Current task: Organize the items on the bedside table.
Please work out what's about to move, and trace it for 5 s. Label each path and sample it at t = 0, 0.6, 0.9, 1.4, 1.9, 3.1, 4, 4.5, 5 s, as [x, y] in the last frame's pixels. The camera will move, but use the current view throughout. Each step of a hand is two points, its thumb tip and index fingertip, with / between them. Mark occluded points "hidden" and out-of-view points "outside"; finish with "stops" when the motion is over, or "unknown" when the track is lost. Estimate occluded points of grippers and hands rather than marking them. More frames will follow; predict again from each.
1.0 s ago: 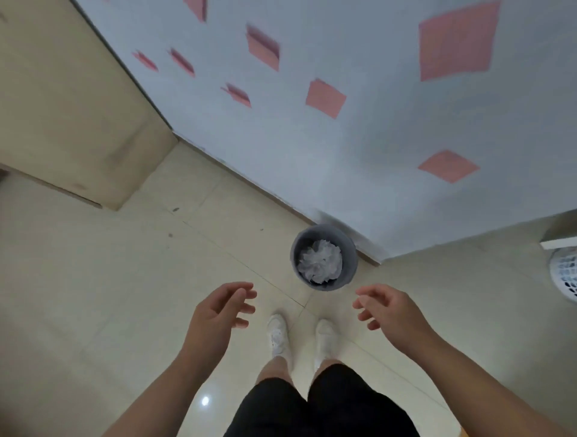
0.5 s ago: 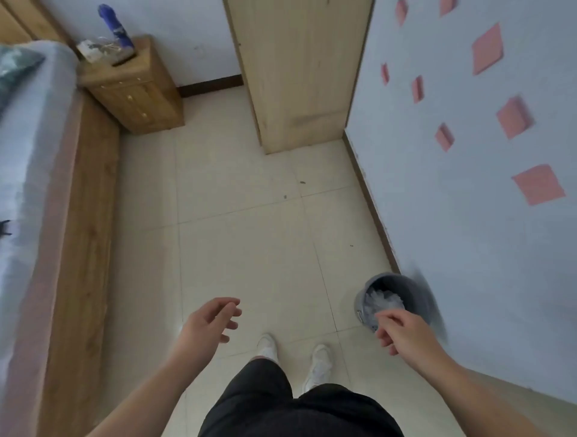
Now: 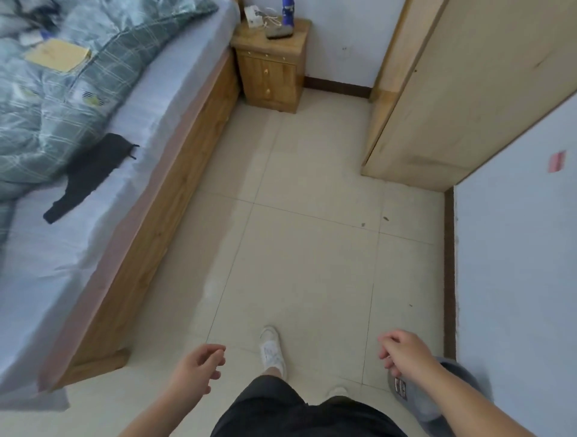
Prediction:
gray glasses case: [279, 32] [279, 32] [279, 32] [279, 32] [279, 32] [279, 32] [273, 32] outside outside
left hand: [218, 354]/[225, 354] [197, 235]/[203, 234] [207, 166]/[212, 167] [216, 72]/[220, 72] outside outside/[252, 1] [258, 10]/[263, 12] [256, 15]/[256, 15] [252, 13]/[249, 11]
right hand: [384, 344]/[378, 347] [324, 198]/[320, 203] [324, 136]/[320, 140] [315, 63]/[311, 66] [326, 46]/[323, 48] [279, 7]/[277, 8] [270, 33]/[273, 30] outside outside/[258, 0]

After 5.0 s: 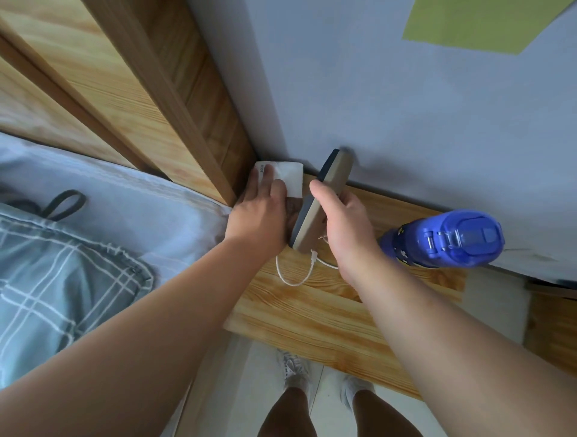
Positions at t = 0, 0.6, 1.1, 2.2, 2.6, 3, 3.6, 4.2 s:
gray glasses case: [320, 200] [328, 243] [318, 205] stops
white charging cable: [307, 266] [307, 266] [307, 266] [456, 295] [419, 295] [413, 306] [451, 218] [434, 225]
blue water bottle: [442, 241] [442, 241] [442, 241] [442, 241] [442, 241] [452, 233] [522, 233] [492, 229]
left hand: [284, 213]/[275, 191] [271, 218]/[295, 176] [261, 219]/[282, 178] [366, 295]/[353, 253] [359, 319]/[368, 277] [349, 305]/[361, 294] [358, 205]/[380, 188] [363, 255]/[366, 237]
right hand: [315, 180]/[312, 193] [316, 220]/[328, 234] [292, 189]/[330, 205] [367, 318]/[366, 318] [395, 287]/[436, 242] [416, 255]/[445, 232] [480, 247]/[513, 224] [454, 243]/[487, 223]

